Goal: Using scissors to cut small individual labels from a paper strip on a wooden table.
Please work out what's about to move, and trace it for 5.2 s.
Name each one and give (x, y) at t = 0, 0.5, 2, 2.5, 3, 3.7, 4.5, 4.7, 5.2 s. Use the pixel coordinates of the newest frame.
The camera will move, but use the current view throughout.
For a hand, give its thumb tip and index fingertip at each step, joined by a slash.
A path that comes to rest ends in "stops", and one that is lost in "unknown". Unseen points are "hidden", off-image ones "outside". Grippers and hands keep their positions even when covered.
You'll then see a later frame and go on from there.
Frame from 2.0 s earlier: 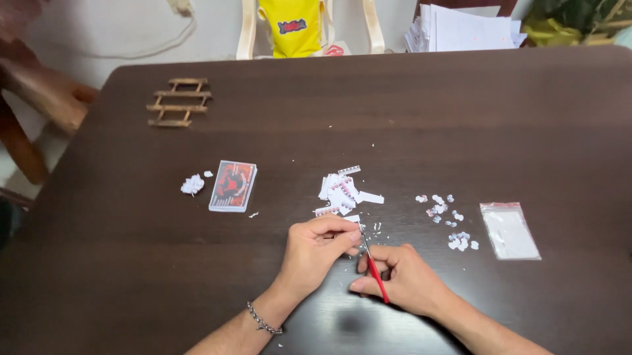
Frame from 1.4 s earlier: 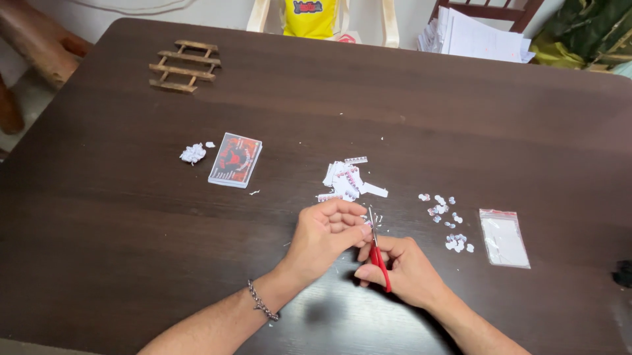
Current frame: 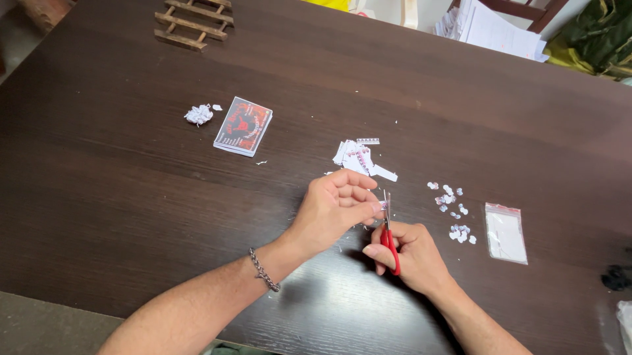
red-handled scissors: (387, 235) (387, 234) (393, 231) (399, 242) (389, 240) stops
small pink-and-white paper label: (383, 205) (383, 204) (376, 191) (383, 221) (380, 207) stops
left hand: (379, 207)/(375, 190) (377, 207)/(374, 190) (376, 197)/(379, 198) (383, 227)/(382, 219) (374, 213)/(377, 202) (376, 213)/(377, 193) (376, 211)/(377, 193) (376, 211)/(377, 193) (374, 208)/(374, 187)
right hand: (364, 246)/(383, 257) (363, 246)/(383, 258) (366, 247)/(376, 252) (401, 273)/(372, 267) (371, 266)/(370, 253) (366, 261)/(367, 252) (364, 256)/(370, 258) (364, 254)/(371, 260) (364, 256)/(375, 262)

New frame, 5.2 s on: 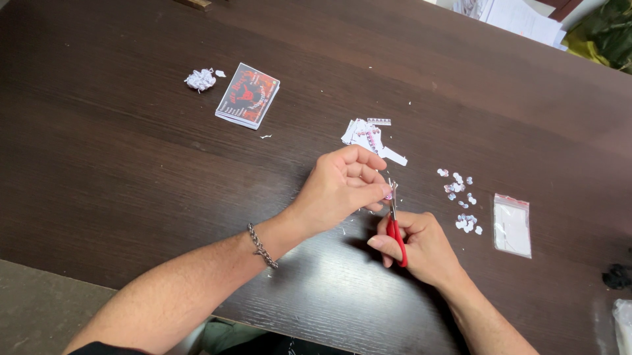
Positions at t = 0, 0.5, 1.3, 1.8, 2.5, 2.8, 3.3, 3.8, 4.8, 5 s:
left hand: (384, 191)/(385, 169) (385, 196)/(387, 171) (382, 181)/(391, 173) (384, 192)/(389, 175) (384, 194)/(388, 175) (383, 194)/(388, 174) (390, 205)/(392, 198) (389, 193)/(394, 191) stops
right hand: (367, 240)/(378, 247) (367, 238)/(376, 246) (373, 245)/(376, 232) (365, 243)/(371, 235) (367, 240)/(374, 242) (367, 240)/(375, 242) (369, 235)/(377, 242) stops

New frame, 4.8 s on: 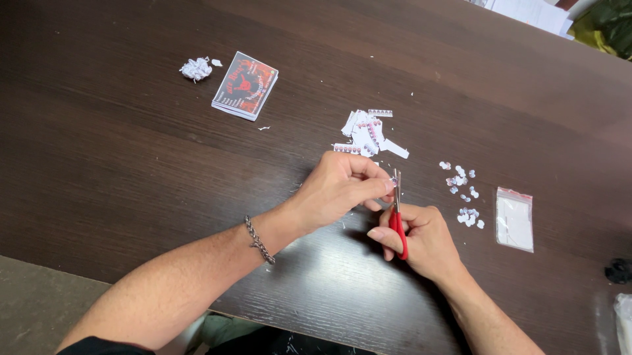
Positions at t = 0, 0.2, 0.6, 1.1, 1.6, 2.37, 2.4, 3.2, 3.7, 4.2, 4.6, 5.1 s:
left hand: (389, 188)/(394, 187) (390, 184)/(394, 185) (389, 183)/(392, 184) (385, 184)/(388, 184) (381, 178)/(387, 168) (384, 188)/(387, 167) (384, 189)/(387, 167) (385, 186)/(385, 160) (384, 184)/(382, 159) (384, 189)/(384, 164) (385, 189)/(385, 166) (382, 179)/(391, 170)
right hand: (367, 230)/(379, 239) (366, 231)/(379, 241) (365, 233)/(380, 242) (370, 238)/(384, 246) (379, 241)/(384, 232) (368, 237)/(375, 237) (368, 237)/(375, 237) (370, 236)/(382, 241) (369, 237)/(383, 243) (367, 235)/(377, 240) (366, 232)/(376, 240) (370, 239)/(374, 232)

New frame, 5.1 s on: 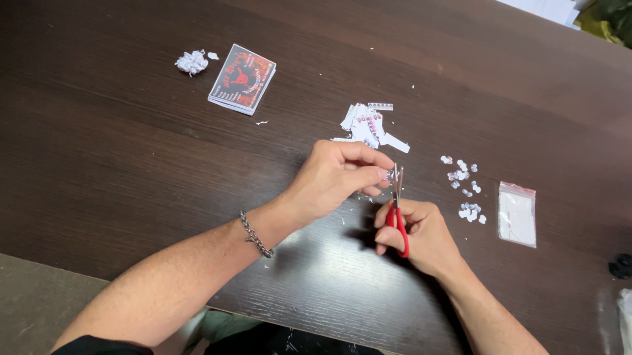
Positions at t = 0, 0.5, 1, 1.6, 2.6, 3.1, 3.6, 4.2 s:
red-handled scissors: (396, 209) (394, 211) (413, 201) (381, 260) (384, 256) (389, 268) (457, 203) (452, 189)
small pink-and-white paper label: (391, 176) (389, 181) (389, 181) (435, 198) (478, 199) (478, 199) hidden hidden
left hand: (382, 174)/(390, 166) (380, 182)/(388, 163) (383, 179)/(388, 162) (425, 194)/(428, 171) (476, 180)/(464, 165) (386, 254)/(392, 263) (333, 148)/(349, 140) (375, 153)/(383, 151)
right hand: (369, 235)/(374, 228) (366, 232)/(372, 233) (379, 221)/(383, 215) (373, 300)/(391, 281) (376, 298)/(388, 285) (393, 305)/(390, 297) (475, 228)/(421, 233) (468, 200)/(415, 211)

